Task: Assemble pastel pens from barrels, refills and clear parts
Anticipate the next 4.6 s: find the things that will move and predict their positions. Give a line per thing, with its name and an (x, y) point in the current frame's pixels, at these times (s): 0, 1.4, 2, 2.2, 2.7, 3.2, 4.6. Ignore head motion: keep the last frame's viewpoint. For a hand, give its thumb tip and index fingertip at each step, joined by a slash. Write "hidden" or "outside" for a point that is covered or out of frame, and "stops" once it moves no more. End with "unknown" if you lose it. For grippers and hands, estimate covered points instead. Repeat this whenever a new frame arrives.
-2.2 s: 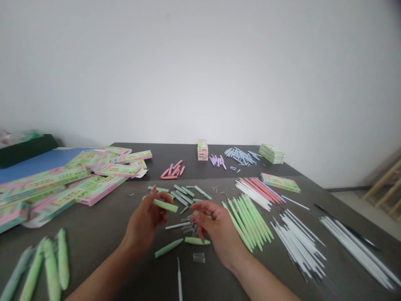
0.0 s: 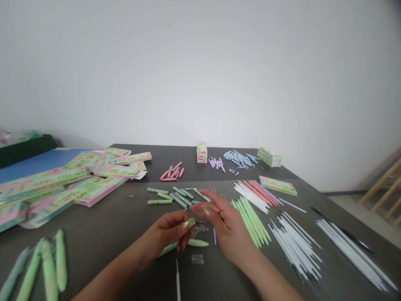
light green pen barrel: (189, 225) (182, 221) (182, 228) (185, 229) (182, 229) (183, 226) (181, 215)
small green pen plunger: hidden (199, 227) (203, 208) (198, 215) hidden hidden hidden
left hand: (191, 224)/(192, 237) (193, 225)/(186, 240) (188, 218)/(197, 230) (189, 217)/(198, 234) (188, 219)/(191, 233) (186, 213)/(191, 223) (183, 210)/(191, 216)
right hand: (205, 209)/(198, 194) (193, 231)/(190, 196) (208, 209)/(206, 202) (203, 214)/(204, 210) (194, 225)/(186, 217) (192, 228)/(183, 206) (183, 234)/(180, 233)

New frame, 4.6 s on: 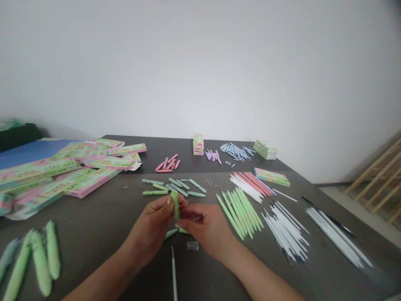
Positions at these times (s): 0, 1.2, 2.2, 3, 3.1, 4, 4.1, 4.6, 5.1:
light green pen barrel: (176, 205) (178, 200) (164, 190) (168, 195) (169, 197) (184, 221) stops
white pen refill: (174, 275) (174, 275) (174, 275) hidden hidden (206, 201) (203, 205) (205, 201) (203, 199)
left hand: (178, 199)/(186, 206) (180, 202)/(182, 196) (169, 190)/(170, 190) (173, 198)/(174, 197) (174, 199)/(175, 198) (189, 225)/(191, 225) (189, 226)/(192, 229) (189, 226)/(192, 229) (186, 224)/(189, 225)
right hand: (178, 223)/(175, 222) (173, 226)/(181, 218) outside/(177, 267) (177, 261)/(173, 254) (176, 255)/(172, 254) (218, 191)/(219, 190) (212, 194)/(212, 193) (215, 191)/(215, 192) (214, 190)/(215, 190)

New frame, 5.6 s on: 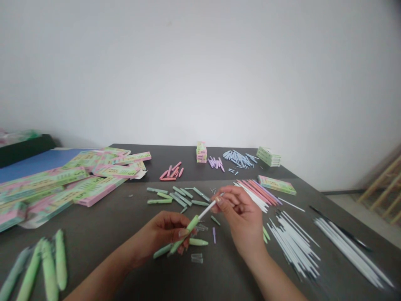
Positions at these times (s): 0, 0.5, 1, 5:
left hand: (190, 232)/(193, 237) (187, 234)/(193, 239) (188, 238)/(193, 245) (190, 235)/(198, 223)

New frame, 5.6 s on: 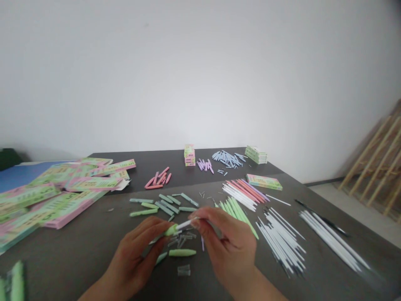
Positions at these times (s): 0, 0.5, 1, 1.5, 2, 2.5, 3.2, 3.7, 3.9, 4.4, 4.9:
light green pen barrel: (167, 232) (164, 230) (157, 220) (154, 216) (155, 218) (162, 245) (157, 249) (157, 243) (157, 241) (145, 218) (150, 219)
white pen refill: (184, 224) (182, 222) (192, 223) outside outside (173, 251) (165, 252) (160, 253) stops
left hand: (169, 241)/(176, 231) (163, 235)/(171, 230) (157, 226)/(160, 223) (155, 223)/(157, 219) (157, 226)/(157, 224) (162, 252)/(163, 250) (152, 253)/(157, 254) unknown
right hand: (201, 221)/(192, 224) (193, 217)/(192, 218) (208, 212)/(208, 213) (179, 287)/(176, 289) (175, 299)/(175, 292) (188, 253)/(188, 254) (217, 208)/(212, 212) (212, 207)/(211, 211) (214, 204)/(210, 210) (211, 201)/(207, 205) (209, 206)/(203, 211)

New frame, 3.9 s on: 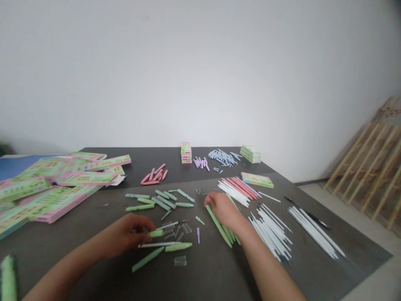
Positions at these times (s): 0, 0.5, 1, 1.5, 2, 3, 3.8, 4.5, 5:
light green pen barrel: (154, 234) (143, 211) (148, 212) (149, 213) (150, 216) (149, 220) (151, 222) (159, 225) (159, 227)
white pen refill: (167, 226) (167, 226) (167, 226) (167, 226) (167, 226) (168, 211) (172, 212) (174, 215) (171, 218)
left hand: (153, 237)/(154, 239) (150, 208)/(152, 210) (154, 214)/(154, 215) (154, 214)/(155, 215) (153, 223)/(150, 224) (148, 226)/(149, 225) (152, 228)/(152, 229) (155, 231)/(161, 231) (164, 229)/(170, 227)
right hand: (210, 200)/(206, 206) (208, 196)/(204, 200) (205, 202)/(199, 206) (207, 202)/(200, 205) (186, 221)/(185, 219) (196, 207)/(193, 211) (197, 211)/(194, 212) (193, 218)/(190, 216) (192, 219)/(190, 218)

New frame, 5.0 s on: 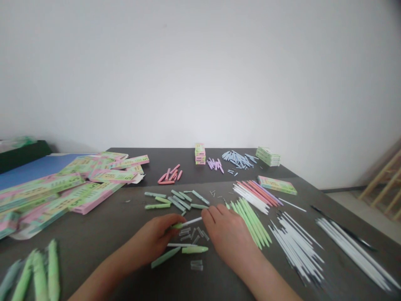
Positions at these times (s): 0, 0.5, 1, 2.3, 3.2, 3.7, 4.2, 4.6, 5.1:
light green pen barrel: (176, 227) hidden hidden (178, 228) (148, 214) (142, 207) (133, 208) (132, 205) (142, 212)
white pen refill: (192, 222) (190, 221) (188, 217) (192, 222) (160, 187) (146, 181) (133, 179) (131, 179) (147, 184)
small metal spring: hidden hidden (199, 212) (205, 217) (166, 173) (150, 167) (135, 165) (136, 165) (154, 172)
light green pen grip section: (162, 200) (162, 200) (162, 200) (162, 200) (162, 200) (162, 200) (162, 200) (158, 201) (188, 189)
left hand: (181, 230)/(186, 228) (186, 227)/(173, 239) (183, 224)/(174, 237) (188, 231)/(189, 236) (158, 197)/(164, 201) (147, 192)/(154, 194) (137, 189)/(143, 191) (127, 188)/(142, 190) (147, 194)/(154, 199)
right hand: (208, 222)/(206, 221) (205, 221)/(199, 214) (204, 211)/(198, 207) (204, 217)/(197, 219) (209, 203)/(202, 200) (207, 209)/(198, 209) (168, 203)/(167, 202) (160, 198)/(165, 196) (187, 186)/(184, 195)

